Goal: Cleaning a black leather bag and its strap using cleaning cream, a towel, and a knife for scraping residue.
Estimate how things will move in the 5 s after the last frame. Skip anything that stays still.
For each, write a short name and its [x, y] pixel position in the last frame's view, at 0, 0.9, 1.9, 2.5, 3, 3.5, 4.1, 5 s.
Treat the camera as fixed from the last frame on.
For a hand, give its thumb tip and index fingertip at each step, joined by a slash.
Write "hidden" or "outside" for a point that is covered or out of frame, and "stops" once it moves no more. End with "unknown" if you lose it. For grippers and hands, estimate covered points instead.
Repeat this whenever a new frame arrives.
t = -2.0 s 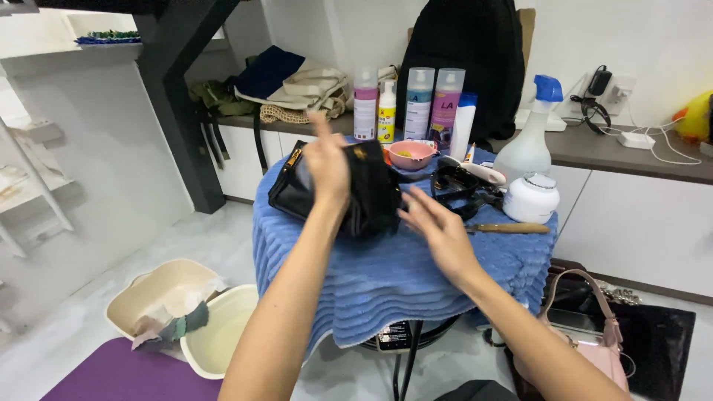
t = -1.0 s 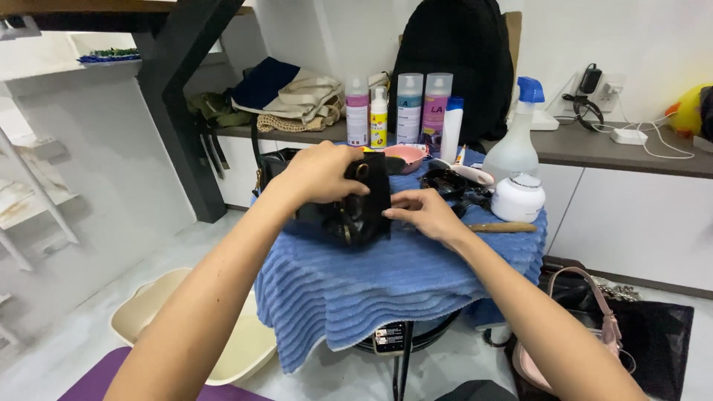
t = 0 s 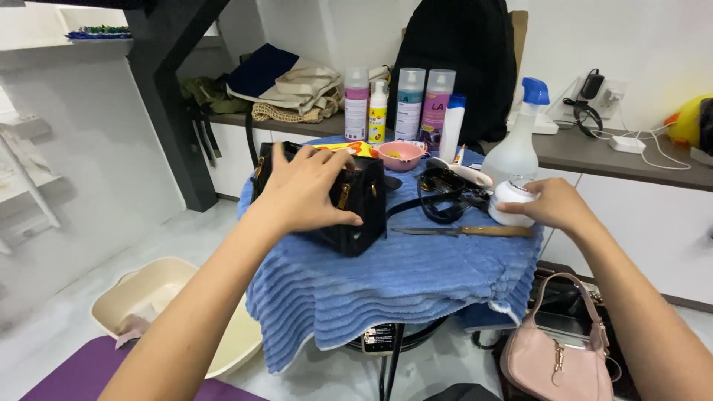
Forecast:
left hand: [355, 219]/[349, 170] [328, 237]/[333, 184] [336, 232]/[330, 219] [336, 231]/[336, 214] [338, 195]/[339, 189] [321, 189]/[338, 183] [318, 185]/[334, 186] [308, 174]/[321, 169]
right hand: [499, 205]/[523, 194] [499, 177]/[514, 185] [414, 208]/[401, 210] [350, 254]/[388, 249] [335, 226]/[376, 213] [319, 244]/[376, 145] [315, 257]/[371, 154] [312, 267]/[345, 160]

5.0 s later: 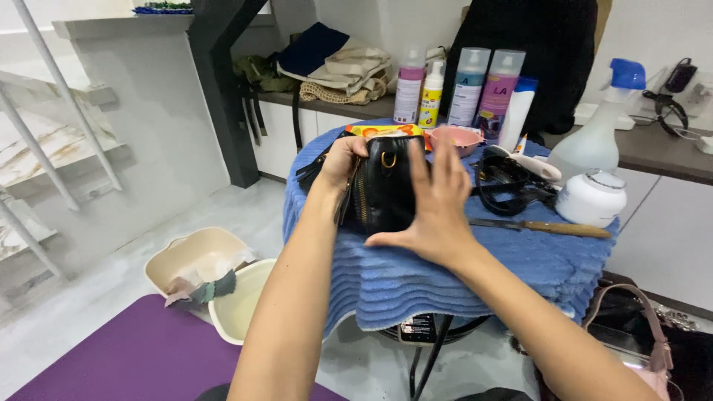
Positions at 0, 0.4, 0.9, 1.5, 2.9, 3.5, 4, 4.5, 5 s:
black leather handbag with gold zippers: [370, 184] [373, 184] [376, 189] [376, 192] [389, 167] [385, 167] [379, 163] [380, 166] [381, 171]
left hand: [365, 153]/[379, 148] [364, 153]/[375, 150] [366, 159]/[378, 156] [368, 164]/[385, 160] [431, 128]/[423, 130] [409, 142]/[417, 130] [389, 142]/[404, 147] [390, 145]/[401, 153] [400, 152]/[403, 158]
right hand: [365, 248]/[412, 137] [395, 236]/[446, 130] [360, 181]/[440, 89] [385, 198]/[461, 113] [455, 173]/[442, 186] [401, 177]/[414, 174] [430, 143]/[421, 169] [430, 165]/[424, 178] [435, 180]/[435, 209]

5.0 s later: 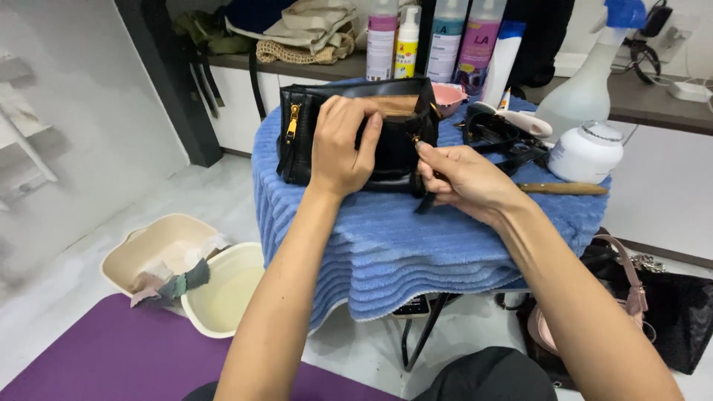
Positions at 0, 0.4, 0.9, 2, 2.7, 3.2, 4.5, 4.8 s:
left hand: [378, 113]/[382, 119] [379, 112]/[380, 115] [380, 108]/[381, 110] [379, 112]/[382, 113] [413, 144]/[403, 101] [427, 127]/[429, 127] [410, 203]/[424, 195] [398, 109]/[397, 62]
right hand: [419, 144]/[420, 177] [419, 194]/[410, 194] [447, 187]/[452, 220] [567, 153]/[636, 152] [562, 155]/[622, 159] [513, 107]/[518, 100] [384, 28]/[384, 31] [422, 23]/[418, 31]

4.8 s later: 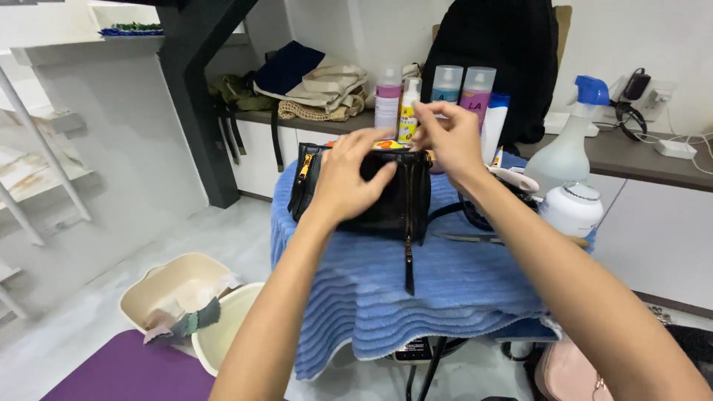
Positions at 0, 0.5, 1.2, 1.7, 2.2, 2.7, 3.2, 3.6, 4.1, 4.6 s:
left hand: [395, 171]/[394, 134] [383, 160]/[391, 152] [383, 168]/[389, 160] [382, 169]/[388, 163] [382, 167]/[387, 161] [385, 171]/[387, 160] [382, 173]/[385, 162] [380, 167]/[387, 163] [383, 168]/[386, 164] [405, 209]/[385, 163]
right hand: [413, 104]/[411, 110] [424, 178]/[404, 164] [417, 223]/[405, 208] [408, 242]/[409, 228] [402, 230]/[405, 236] [395, 231]/[413, 201] [386, 175]/[444, 94] [394, 223]/[438, 149] [394, 221]/[441, 159] [542, 155]/[555, 156]

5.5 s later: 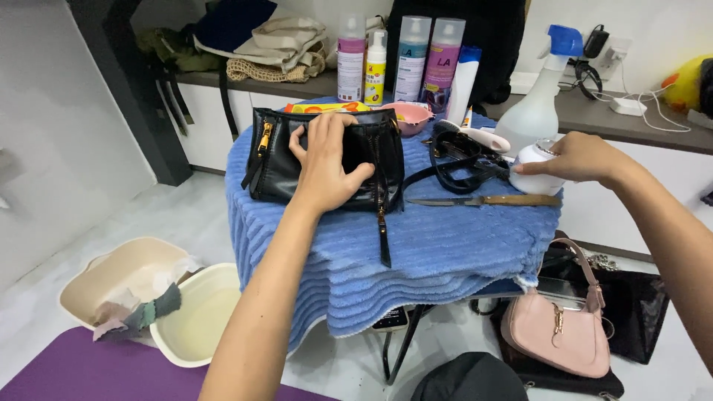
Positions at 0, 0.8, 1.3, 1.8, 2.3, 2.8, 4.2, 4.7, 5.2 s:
left hand: [369, 167]/[356, 130] [359, 146]/[354, 137] [360, 146]/[355, 135] [362, 147]/[354, 136] [366, 147]/[355, 135] [362, 148]/[355, 138] [362, 147]/[353, 134] [360, 145]/[353, 135] [382, 180]/[370, 123]
right hand: [514, 171]/[569, 164] [386, 155]/[373, 155] [371, 166]/[368, 160] [366, 176]/[371, 161] [375, 181]/[370, 166] [365, 186]/[376, 181] [373, 195]/[406, 144] [371, 180]/[409, 75] [389, 110]/[378, 88]

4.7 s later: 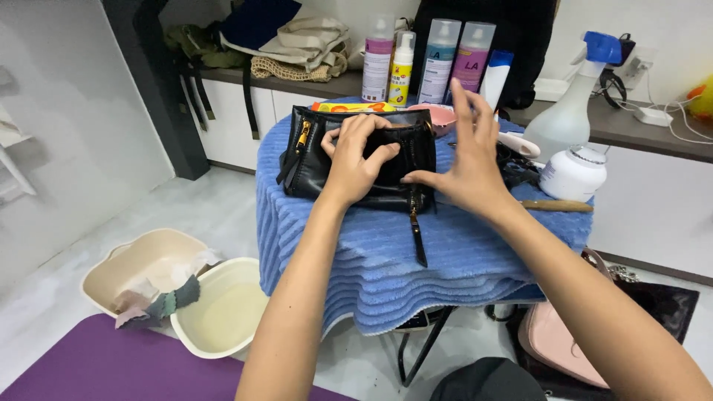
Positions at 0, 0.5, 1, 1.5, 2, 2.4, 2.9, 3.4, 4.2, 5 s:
black leather handbag with gold zippers: [358, 158] [368, 158] [366, 162] [366, 161] [368, 165] [370, 163] [362, 164] [365, 165] [370, 164] [374, 166]
left hand: [399, 144]/[391, 135] [418, 180]/[408, 123] [420, 140]/[466, 99] [426, 154]/[461, 120] [420, 139]/[438, 124] [428, 151]/[436, 125] [424, 159]/[426, 125] [416, 155]/[418, 128] [417, 171]/[426, 133] [426, 181]/[427, 141]
right hand: [407, 180]/[456, 77] [429, 111]/[418, 89] [470, 90]/[429, 86] [467, 93]/[423, 100] [471, 98]/[429, 108] [473, 93]/[432, 105] [467, 90]/[429, 102] [470, 84]/[431, 98] [474, 78]/[430, 91] [468, 76]/[424, 88]

